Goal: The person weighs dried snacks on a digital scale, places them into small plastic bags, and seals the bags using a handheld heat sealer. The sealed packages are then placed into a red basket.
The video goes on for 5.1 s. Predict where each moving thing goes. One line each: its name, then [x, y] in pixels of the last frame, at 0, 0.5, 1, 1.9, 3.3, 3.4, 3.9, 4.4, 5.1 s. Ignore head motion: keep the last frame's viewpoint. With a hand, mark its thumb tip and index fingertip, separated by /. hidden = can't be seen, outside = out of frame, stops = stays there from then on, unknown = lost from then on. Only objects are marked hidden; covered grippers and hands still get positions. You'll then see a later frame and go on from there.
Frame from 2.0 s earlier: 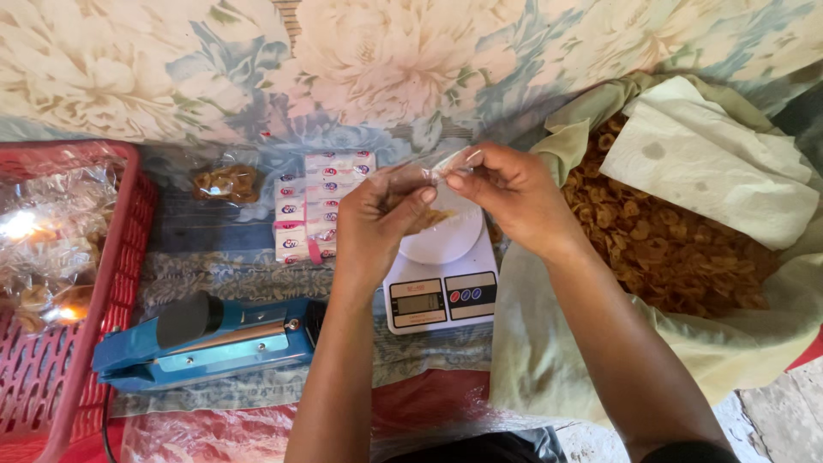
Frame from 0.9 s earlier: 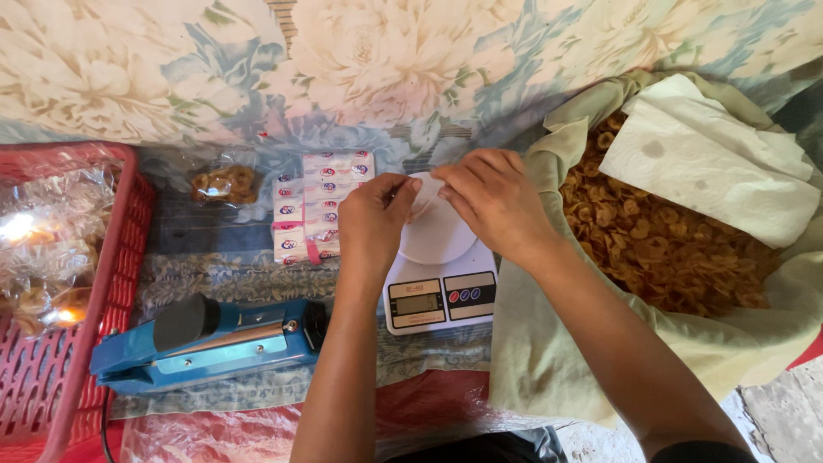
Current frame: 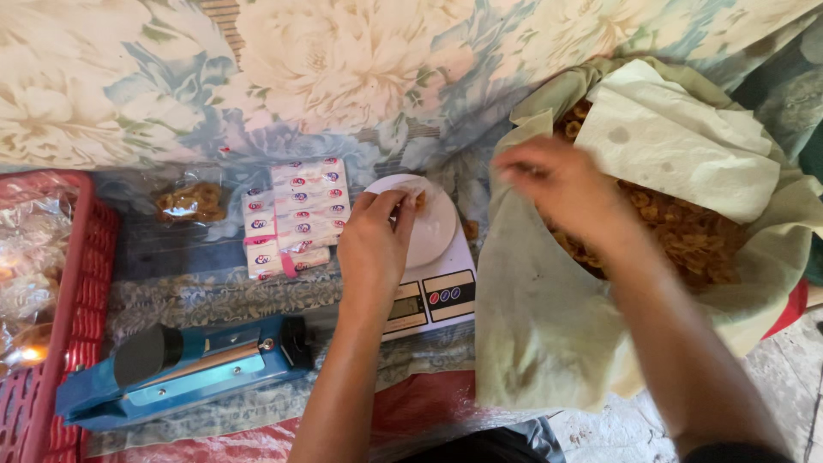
handful of dried chips: hidden hidden [603, 175] [428, 212] hidden hidden hidden hidden hidden
handful of dried chips: hidden hidden hidden hidden hidden hidden hidden [573, 193] [501, 194]
right hand: [506, 178]/[498, 164] [584, 210]/[571, 169] [603, 173]/[590, 170] [429, 221]/[419, 203] [588, 198]/[571, 167] [586, 202]/[571, 174] [580, 210]/[567, 185] [574, 210]/[570, 194] [513, 195]/[511, 181]

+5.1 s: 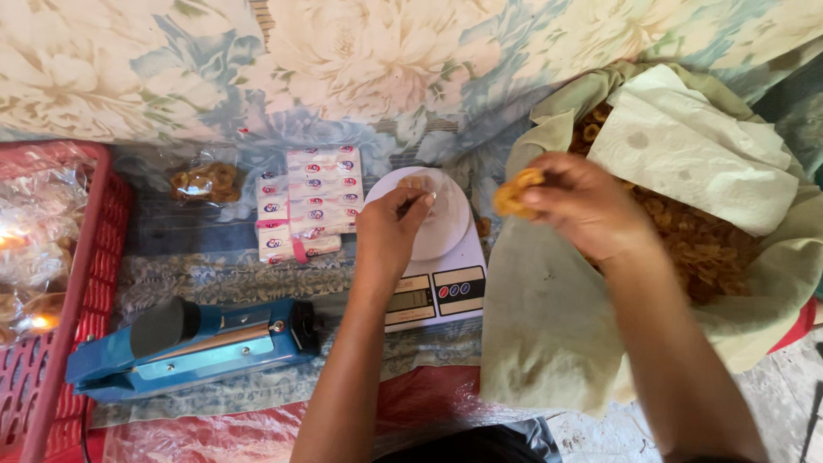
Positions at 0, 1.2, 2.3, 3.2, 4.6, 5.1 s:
handful of dried chips: [517, 194] [454, 193] hidden hidden hidden hidden
left hand: [428, 199]/[425, 195] [424, 197]/[419, 187] [423, 206]/[421, 196] [394, 186]/[387, 166] [410, 220]/[396, 198] [412, 220]/[400, 197]
right hand: [529, 196]/[528, 182] [456, 195]/[465, 186] [433, 203]/[439, 194] [434, 163]/[455, 171] [599, 184]/[576, 147] [620, 200]/[603, 190]

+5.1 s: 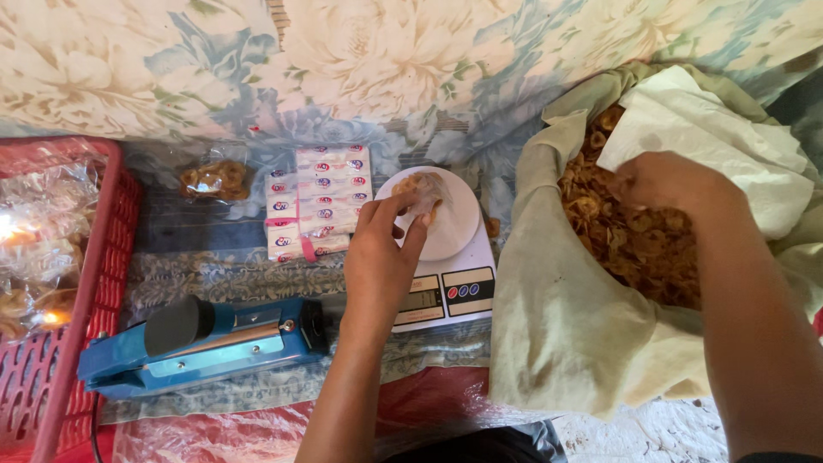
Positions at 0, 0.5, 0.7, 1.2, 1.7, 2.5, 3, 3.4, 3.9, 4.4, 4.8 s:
handful of dried chips: hidden hidden hidden [616, 205] [577, 193] [495, 220] [445, 237] [438, 209] hidden hidden hidden
left hand: [425, 220]/[412, 197] [429, 224]/[417, 199] [430, 223]/[419, 202] [419, 219]/[410, 198] [432, 229]/[410, 198] [421, 217]/[417, 203] [425, 215]/[420, 203] [428, 217]/[425, 194] [431, 214]/[428, 193] [426, 215]/[424, 194] [428, 214]/[422, 191]
right hand: [633, 202]/[615, 191] [634, 190]/[630, 165] [609, 205]/[601, 164] [612, 197]/[608, 191] [589, 186]/[572, 180] [435, 218]/[430, 201] [447, 233]/[441, 224] [445, 206]/[440, 192] [449, 211]/[448, 216] [454, 192]/[443, 174] [444, 204]/[443, 175]

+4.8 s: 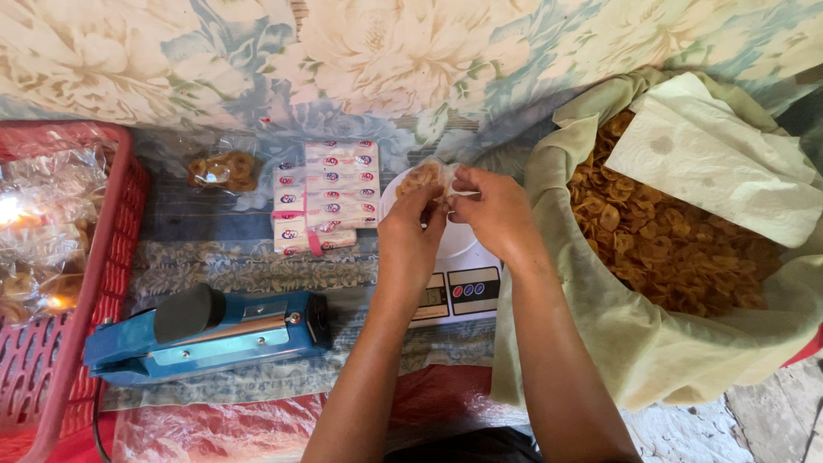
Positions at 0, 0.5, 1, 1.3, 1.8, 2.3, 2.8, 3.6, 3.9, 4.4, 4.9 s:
small clear plastic bag: [427, 183] [430, 186] [431, 183] [430, 183] [433, 184] [438, 183] [446, 187] [437, 188] stops
right hand: [458, 199]/[457, 170] [487, 197]/[488, 181] [468, 190]/[472, 175] [618, 190]/[608, 172] [624, 198]/[627, 187] [463, 212]/[458, 199] [475, 227]/[471, 207] [640, 201]/[636, 158] [625, 200]/[619, 175] [653, 188]/[651, 183] [627, 188]/[616, 185]

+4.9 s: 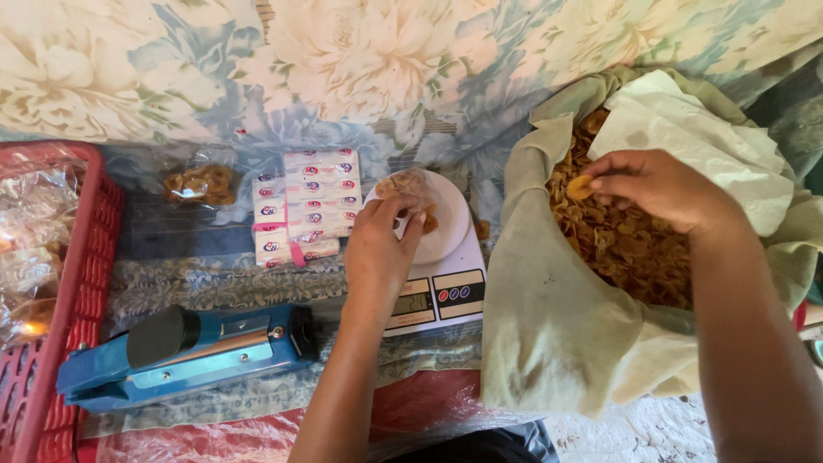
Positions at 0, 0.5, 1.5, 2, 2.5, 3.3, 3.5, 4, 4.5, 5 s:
left hand: [421, 218]/[416, 203] [417, 217]/[413, 212] [417, 211]/[412, 197] [405, 214]/[400, 203] [405, 230]/[388, 203] [410, 240]/[401, 219] [404, 237]/[396, 217] [392, 236]/[374, 213] [425, 251]/[385, 213] [379, 203]/[373, 198]
right hand: [600, 187]/[590, 184] [442, 230]/[438, 214] [598, 185]/[594, 160] [603, 168]/[604, 159] [593, 162]/[603, 145] [426, 238]/[433, 216] [429, 253]/[437, 241] [597, 223]/[620, 192] [496, 251]/[486, 236] [443, 206]/[440, 197]

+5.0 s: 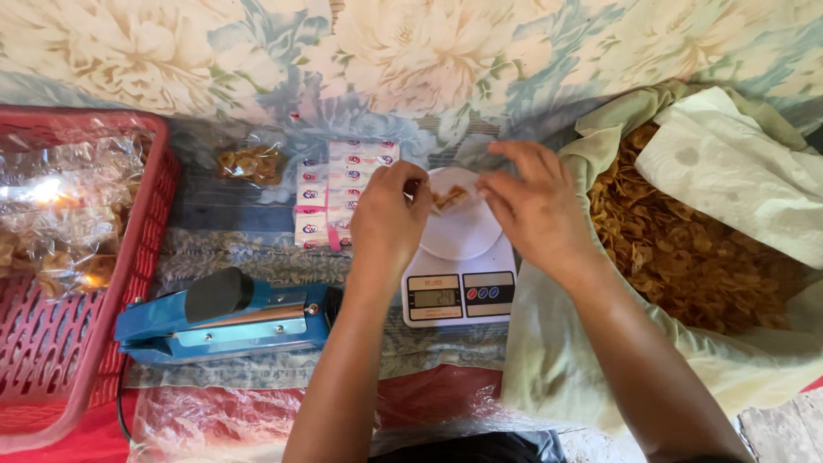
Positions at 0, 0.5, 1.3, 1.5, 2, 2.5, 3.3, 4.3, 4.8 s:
small clear plastic bag: [450, 197] [447, 215] [468, 197] [459, 209] [460, 224] [451, 214] [461, 202] [456, 228] [454, 216]
left hand: [423, 189]/[418, 183] [418, 190]/[415, 181] [466, 231]/[454, 189] [464, 229]/[458, 201] [471, 242]/[454, 194] [458, 239]/[436, 185] [456, 252]/[430, 182] [422, 210]/[437, 206] [426, 246]/[423, 191]
right hand: [487, 196]/[485, 187] [493, 203]/[489, 198] [509, 201]/[509, 178] [503, 203]/[500, 196] [508, 199]/[503, 181] [510, 186]/[503, 178] [513, 199]/[505, 194] [506, 204]/[492, 201] [518, 194]/[495, 194]

